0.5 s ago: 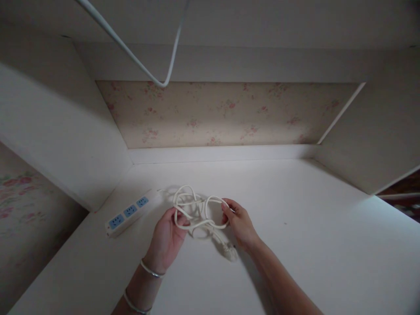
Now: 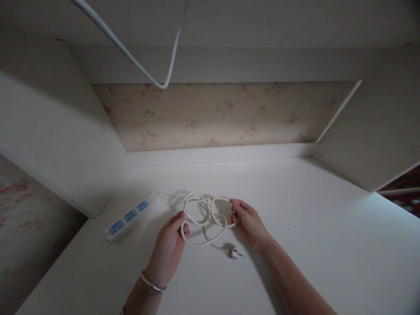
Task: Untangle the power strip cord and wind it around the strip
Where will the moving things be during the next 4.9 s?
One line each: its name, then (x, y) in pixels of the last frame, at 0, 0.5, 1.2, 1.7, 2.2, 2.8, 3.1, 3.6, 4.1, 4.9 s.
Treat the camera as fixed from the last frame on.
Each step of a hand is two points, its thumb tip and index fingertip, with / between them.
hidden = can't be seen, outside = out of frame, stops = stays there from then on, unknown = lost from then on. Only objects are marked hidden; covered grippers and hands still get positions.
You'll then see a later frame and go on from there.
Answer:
white power cord with plug: (205, 216) (203, 212) (207, 214) (206, 218) (211, 230) (207, 214) (216, 206) (225, 205) (222, 201) (224, 201)
left hand: (188, 215)/(185, 215) (220, 243)/(224, 231) (187, 221)/(188, 227) (172, 225)/(176, 244) (220, 244)/(235, 261) (198, 252)/(203, 254) (184, 225)/(199, 246) (217, 254)/(194, 268) (212, 238)/(201, 260) (176, 225)/(172, 213)
right hand: (234, 200)/(231, 207) (233, 202)/(228, 203) (232, 204)/(229, 200) (225, 212)/(219, 210) (219, 220)/(218, 210) unknown

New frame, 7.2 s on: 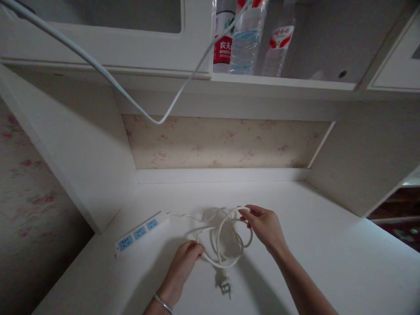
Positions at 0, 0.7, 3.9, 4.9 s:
white power cord with plug: (225, 234) (222, 234) (251, 203) (243, 202)
right hand: (240, 208)/(240, 212) (231, 198)/(236, 213) (356, 179)/(351, 182) (300, 194)/(296, 195)

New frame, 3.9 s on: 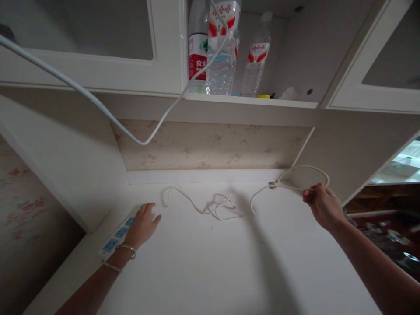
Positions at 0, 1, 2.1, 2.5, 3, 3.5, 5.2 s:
white power strip with blue sockets: (122, 233) (121, 232) (121, 232) (123, 232) (123, 242) (135, 314) (168, 273)
white power cord with plug: (230, 205) (224, 204) (239, 215) (237, 210) (235, 211) (235, 218) (246, 221)
left hand: (158, 214)/(154, 204) (184, 224)/(185, 214) (195, 218)/(197, 217) (135, 232)/(125, 223) (132, 247)/(126, 240) outside/(141, 271) (178, 277)/(176, 243)
right hand: (317, 185)/(313, 188) (274, 197)/(272, 197) (275, 217)/(269, 212) (272, 220)/(270, 215) (193, 240)/(185, 229) (168, 249)/(167, 238) (191, 270)/(196, 278)

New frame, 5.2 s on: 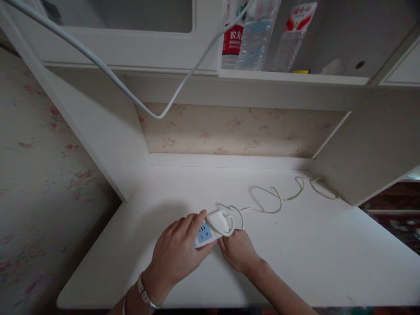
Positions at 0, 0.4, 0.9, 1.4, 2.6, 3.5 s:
white power strip with blue sockets: (203, 233) (206, 233) (229, 275) (224, 247) (241, 285) (234, 247)
white power cord with plug: (268, 201) (276, 212) (283, 215) (281, 219) (259, 215) hidden
left hand: (209, 238)/(206, 212) (211, 242)/(210, 217) (235, 294)/(237, 258) (226, 258)/(225, 229) (249, 313)/(247, 276) (227, 258)/(233, 235)
right hand: (216, 236)/(219, 243) (223, 250)/(232, 260) (225, 221)/(236, 240) (228, 234)/(230, 258) (233, 219)/(240, 240) unknown

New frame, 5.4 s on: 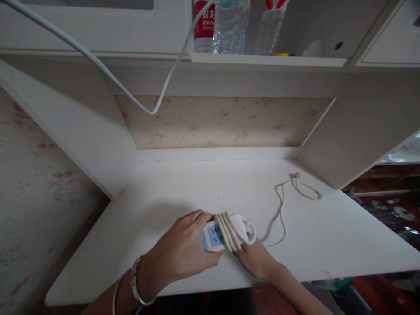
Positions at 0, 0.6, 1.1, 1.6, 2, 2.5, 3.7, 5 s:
white power strip with blue sockets: (215, 235) (225, 244) (235, 272) (219, 231) (215, 225) (233, 267) (221, 241) (229, 264)
white power cord with plug: (236, 232) (269, 208) (252, 267) (234, 227) (226, 221) (249, 270) (237, 236) hidden
left hand: (214, 247)/(217, 230) (223, 255)/(225, 237) (237, 299)/(237, 270) (218, 243)/(218, 226) (208, 236)/(214, 223) (221, 277)/(231, 260) (225, 259)/(223, 228) (225, 283)/(233, 250)
right hand: (230, 239)/(230, 251) (230, 227)/(240, 237) (228, 204)/(237, 225) (233, 239)/(232, 257) (232, 241)/(239, 254) (224, 225)/(237, 239) (231, 237)/(230, 241) unknown

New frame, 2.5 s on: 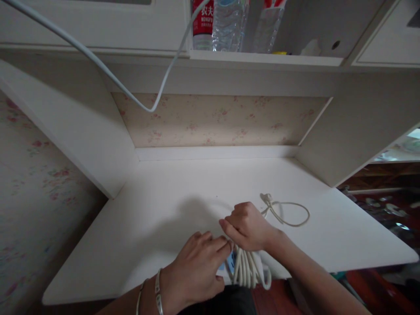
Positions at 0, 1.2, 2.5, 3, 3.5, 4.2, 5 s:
white power strip with blue sockets: (230, 263) (219, 238) (227, 260) (218, 220) (232, 251) (223, 231) (220, 233)
white power cord with plug: (247, 265) (235, 233) hidden (230, 212) (248, 254) (239, 224) (229, 232)
left hand: (219, 273)/(229, 257) (223, 255)/(221, 225) (223, 278)/(231, 246) (215, 228)/(216, 216) (230, 259)/(232, 242) (220, 242)/(219, 234) (216, 242)/(223, 230)
right hand: (222, 223)/(234, 236) (229, 234)/(228, 238) unknown

